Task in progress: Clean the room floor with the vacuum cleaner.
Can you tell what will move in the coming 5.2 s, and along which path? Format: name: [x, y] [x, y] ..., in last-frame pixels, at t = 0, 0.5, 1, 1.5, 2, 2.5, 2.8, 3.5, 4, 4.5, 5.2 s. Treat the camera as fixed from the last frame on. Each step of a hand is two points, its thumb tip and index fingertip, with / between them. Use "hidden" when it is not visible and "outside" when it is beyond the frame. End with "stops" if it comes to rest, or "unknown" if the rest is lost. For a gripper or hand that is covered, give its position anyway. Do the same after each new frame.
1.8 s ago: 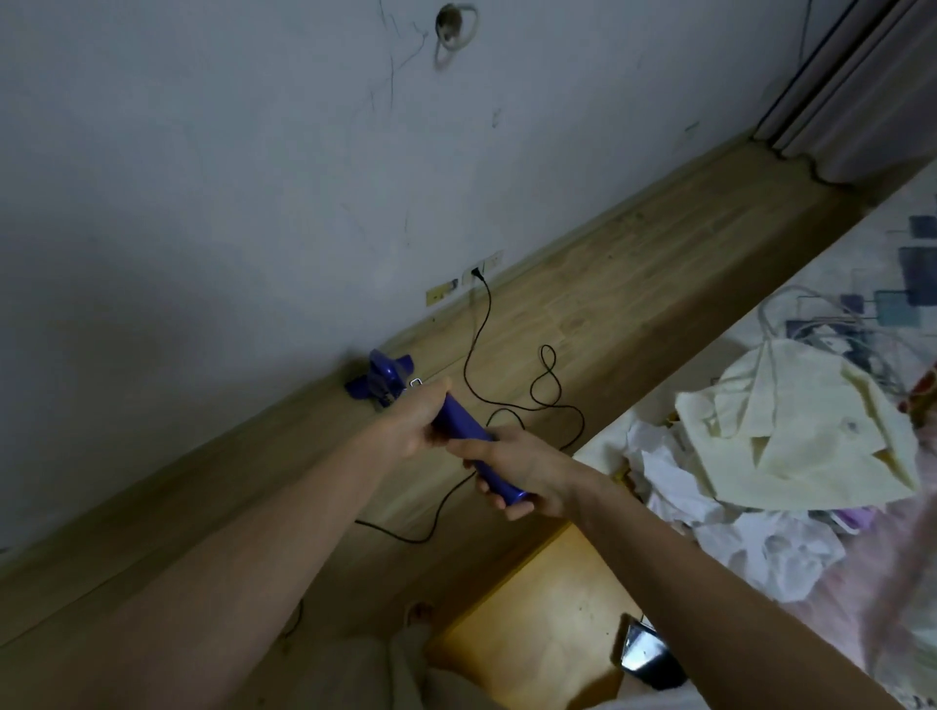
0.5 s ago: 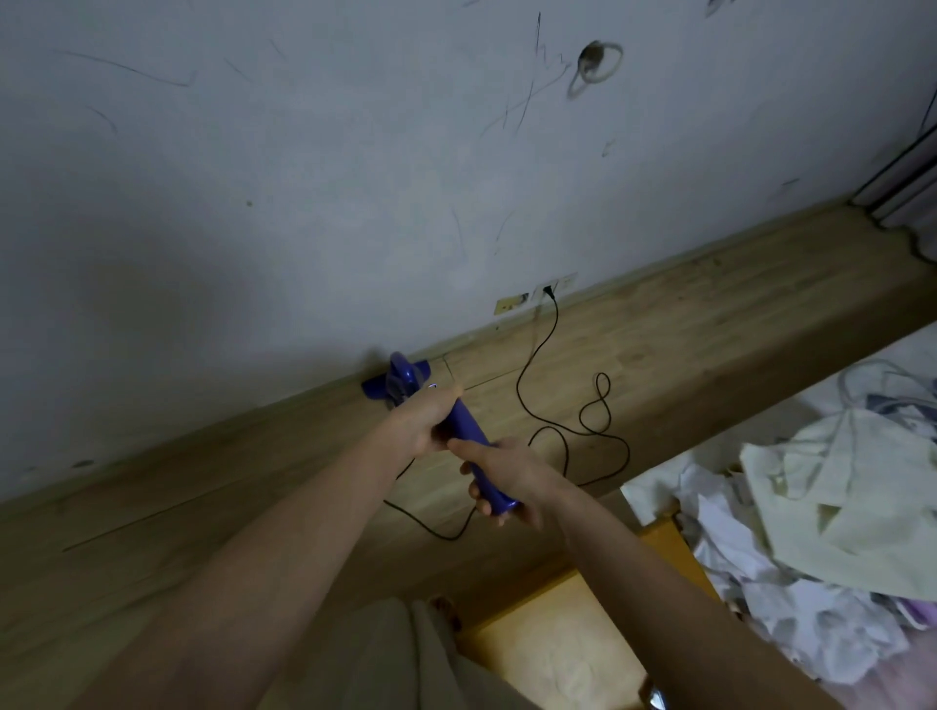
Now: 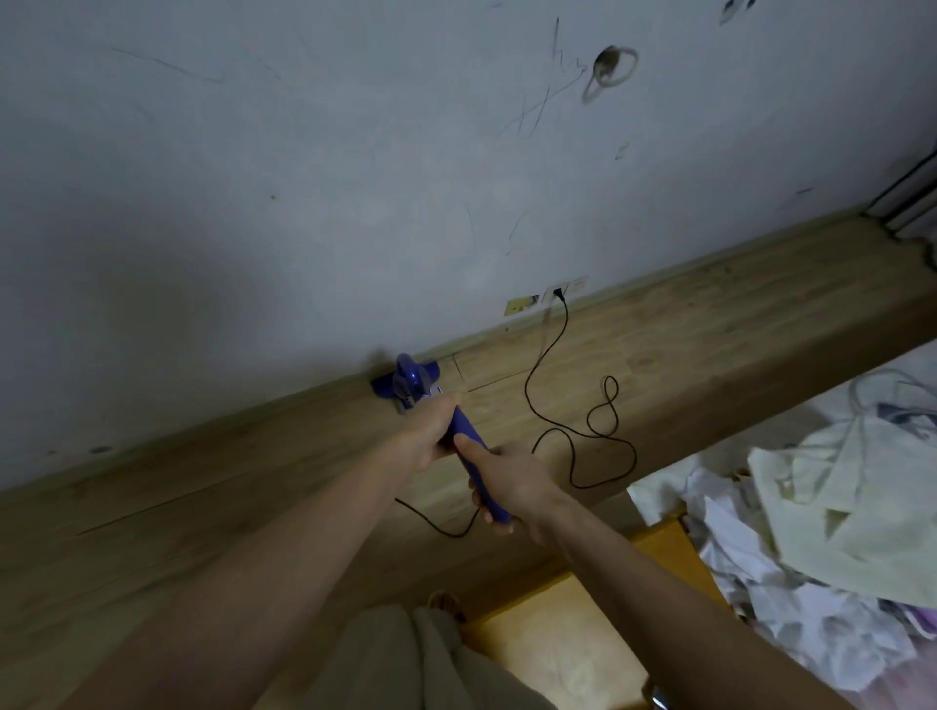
blue corded stick vacuum cleaner: [460, 425] [380, 448] [320, 460] [316, 460] [343, 438] [145, 551] outside hidden hidden hidden hidden
left hand: [464, 406]/[460, 408] [395, 435]/[393, 439] [344, 448]/[342, 453] [338, 438]/[336, 444] [357, 417]/[357, 422] [158, 514]/[163, 521] outside unknown
right hand: [459, 432]/[467, 473] [372, 461]/[379, 506] [300, 476]/[309, 520] [288, 477]/[300, 516] [318, 457]/[338, 487] [98, 607]/[174, 589] outside unknown

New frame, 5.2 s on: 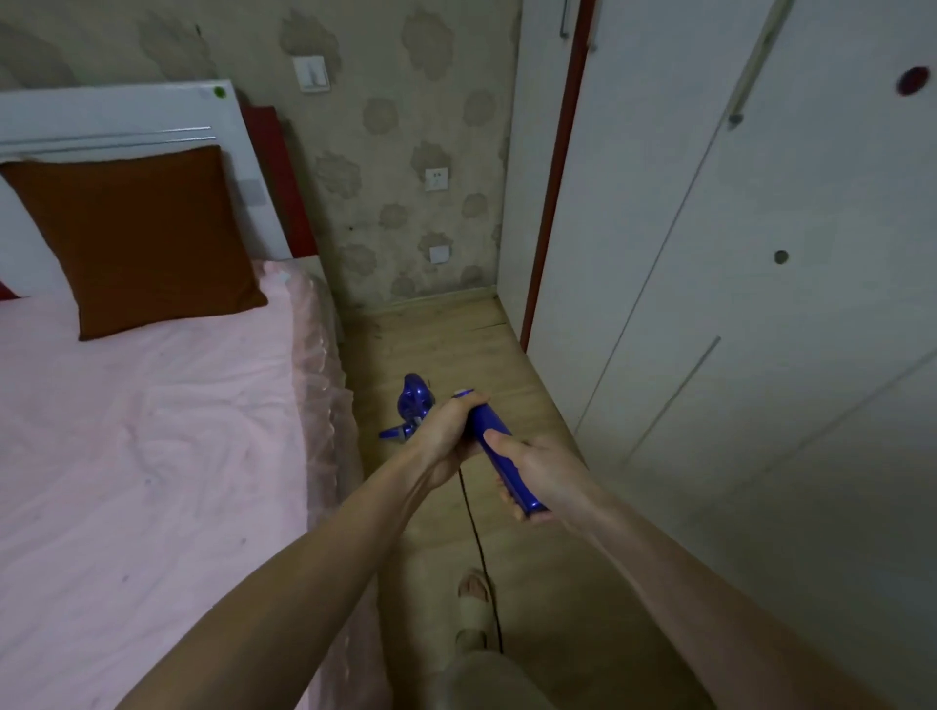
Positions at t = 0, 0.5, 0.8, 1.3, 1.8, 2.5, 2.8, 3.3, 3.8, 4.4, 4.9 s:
blue corded stick vacuum cleaner: [483, 419] [442, 269] [405, 242] [373, 242] [391, 249] [367, 239] [354, 234] [360, 232] [359, 236] [359, 233] [370, 240]
left hand: [490, 396]/[489, 407] [450, 260]/[447, 266] [413, 236]/[411, 241] [381, 238]/[379, 241] [394, 246]/[383, 260] [373, 238]/[373, 245] [361, 230]/[361, 235] [366, 236]/[366, 242] [364, 234]/[365, 242] [364, 231]/[364, 239] [375, 240]/[376, 248]
right hand: [486, 428]/[493, 470] [441, 267]/[447, 294] [400, 235]/[408, 261] [366, 233]/[372, 256] [379, 232]/[383, 252] [359, 227]/[360, 245] [346, 226]/[349, 248] [353, 218]/[354, 237] [350, 224]/[353, 242] [350, 221]/[352, 241] [364, 227]/[367, 250]

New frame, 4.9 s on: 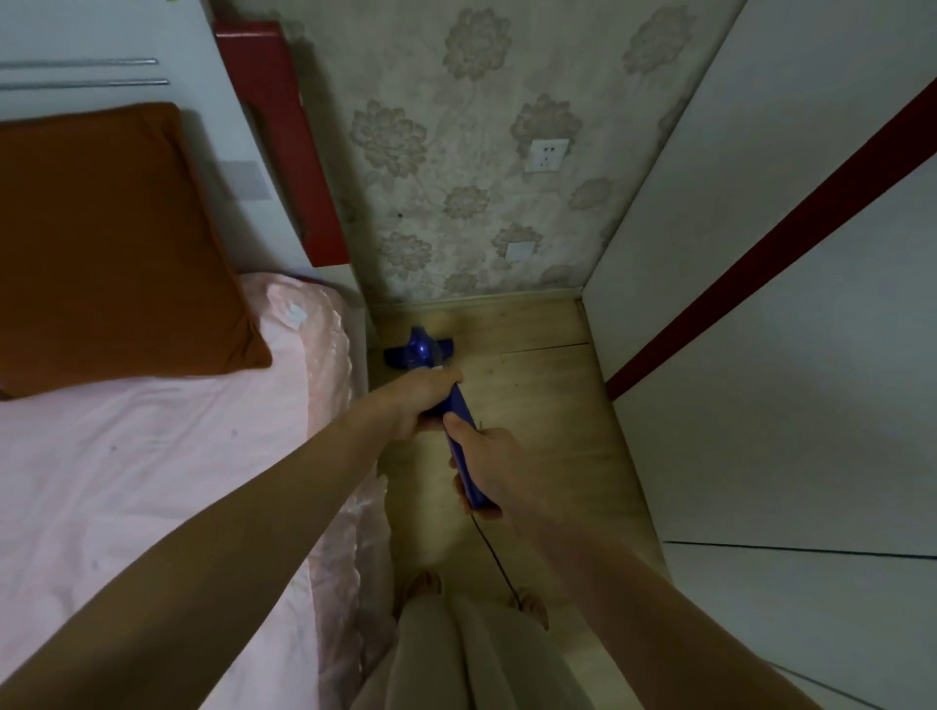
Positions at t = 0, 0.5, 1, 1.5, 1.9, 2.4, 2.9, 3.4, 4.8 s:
blue corded stick vacuum cleaner: [454, 403] [460, 408] [553, 430] [579, 421] [539, 373] [533, 336] [530, 339] [557, 361] [593, 333]
left hand: [460, 379]/[460, 392] [462, 379]/[463, 391] [546, 403]/[548, 413] [573, 394]/[575, 406] [539, 352]/[537, 364] [534, 322]/[531, 332] [535, 318]/[523, 327] [553, 338]/[553, 351] [589, 318]/[589, 326]
right hand: [451, 412]/[451, 451] [456, 422]/[458, 458] [564, 447]/[563, 483] [588, 434]/[587, 472] [542, 382]/[536, 419] [534, 341]/[525, 380] [530, 341]/[530, 377] [560, 364]/[560, 402] [598, 332]/[598, 376]

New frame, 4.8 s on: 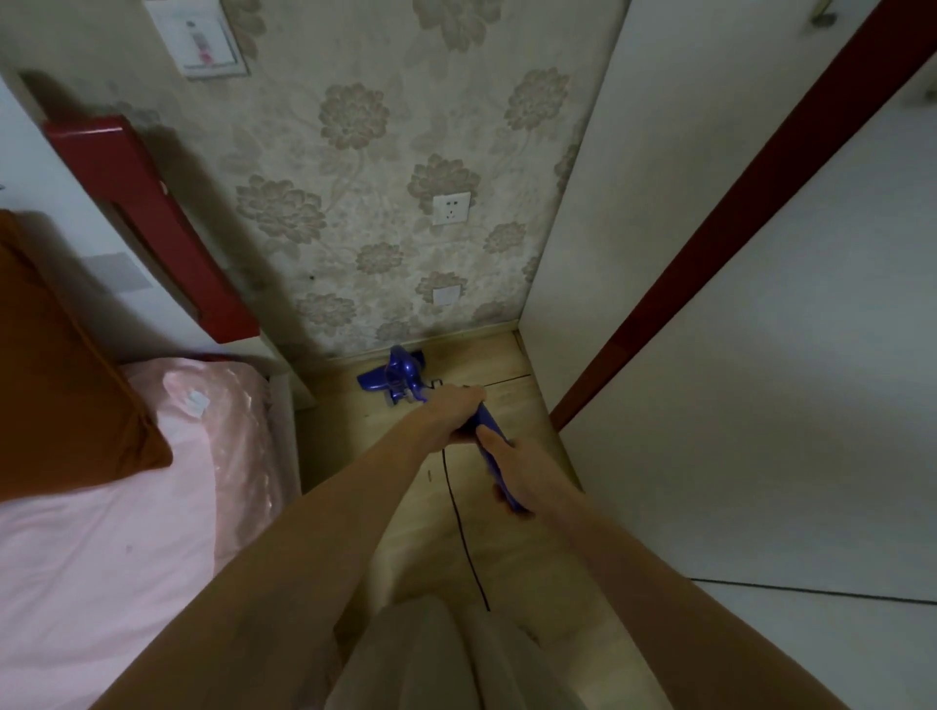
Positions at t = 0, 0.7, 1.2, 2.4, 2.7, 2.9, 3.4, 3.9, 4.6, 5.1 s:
blue corded stick vacuum cleaner: [480, 417] [515, 435] [585, 449] [531, 427] [527, 414] [521, 411] [526, 397] [526, 397] [513, 390] [623, 417]
left hand: [480, 397]/[479, 406] [516, 408]/[517, 422] [575, 430]/[575, 438] [532, 408]/[530, 419] [529, 392]/[524, 403] [522, 385]/[510, 391] [528, 381]/[527, 391] [524, 380]/[522, 392] [518, 370]/[511, 382] [615, 398]/[617, 408]
right hand: [479, 422]/[486, 467] [517, 446]/[517, 482] [600, 460]/[605, 500] [537, 437]/[541, 473] [534, 419]/[538, 456] [527, 417]/[532, 451] [534, 401]/[536, 440] [534, 401]/[541, 440] [519, 398]/[525, 431] [635, 427]/[644, 469]

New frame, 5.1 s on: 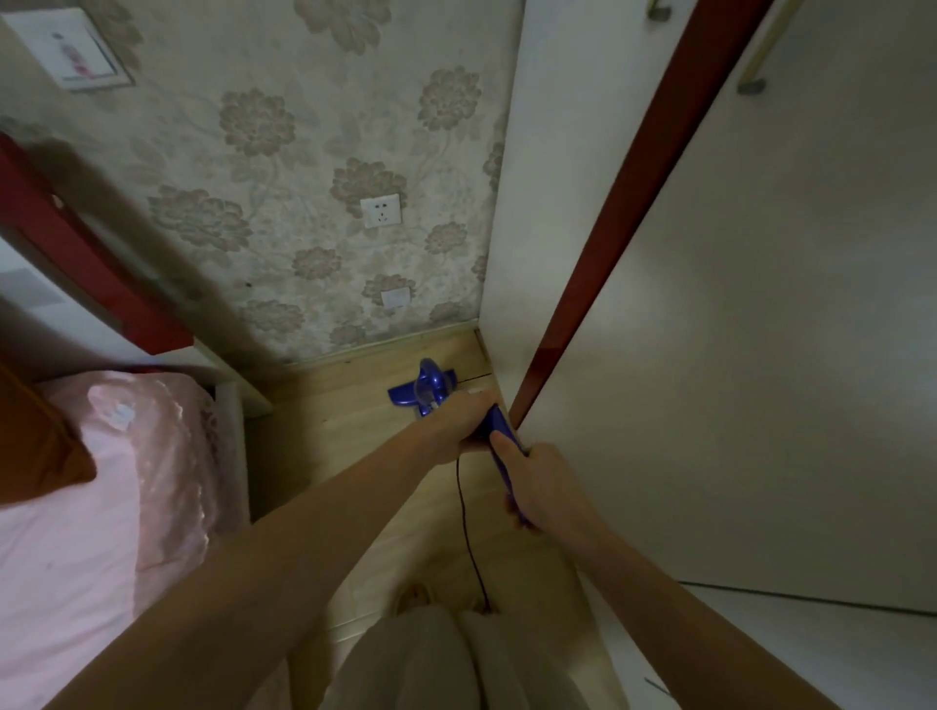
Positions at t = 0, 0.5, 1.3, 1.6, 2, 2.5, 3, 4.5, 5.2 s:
blue corded stick vacuum cleaner: [495, 420] [508, 420] [520, 380] [537, 372] [541, 389] [536, 387] [546, 380] [575, 377] [563, 417]
left hand: [499, 401]/[498, 411] [515, 403]/[515, 412] [521, 360]/[512, 367] [534, 353]/[519, 360] [541, 379]/[540, 385] [538, 374]/[538, 381] [546, 369]/[547, 374] [571, 359]/[570, 364] [557, 392]/[550, 402]
right hand: [495, 431]/[500, 474] [510, 433]/[514, 473] [521, 385]/[526, 417] [542, 377]/[551, 403] [546, 397]/[554, 432] [537, 394]/[542, 428] [550, 384]/[553, 420] [580, 383]/[585, 415] [569, 419]/[569, 460]

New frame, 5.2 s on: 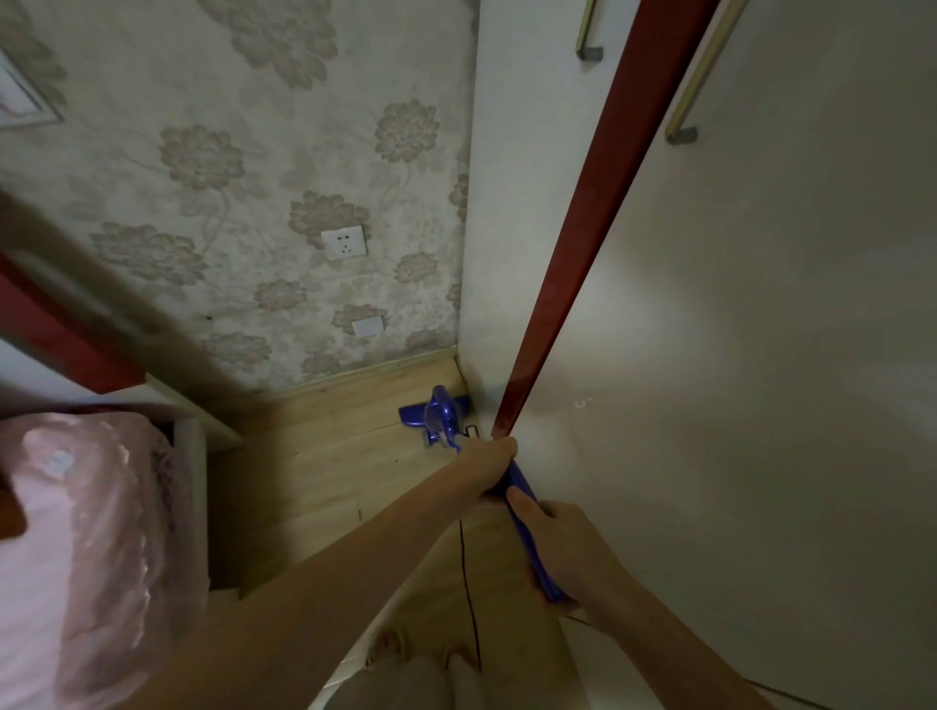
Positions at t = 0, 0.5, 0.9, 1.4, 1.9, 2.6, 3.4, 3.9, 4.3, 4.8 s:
blue corded stick vacuum cleaner: [511, 477] [467, 452] [415, 477] [389, 449] [326, 488] [150, 496] [145, 516] [106, 524] [85, 502] [78, 495]
left hand: [508, 446]/[502, 455] [469, 418]/[461, 426] [417, 444]/[420, 456] [403, 422]/[400, 432] [346, 460]/[340, 465] [195, 471]/[193, 475] [184, 483]/[181, 485] [150, 488]/[138, 495] [129, 471]/[122, 476] [123, 472]/[125, 471]
right hand: [510, 487]/[512, 530] [460, 462]/[462, 494] [409, 489]/[415, 520] [371, 468]/[384, 499] [300, 549]/[316, 537] [65, 542]/[105, 548] [68, 574]/[108, 564] [20, 579]/[61, 579] outside/[55, 549] outside/[38, 551]

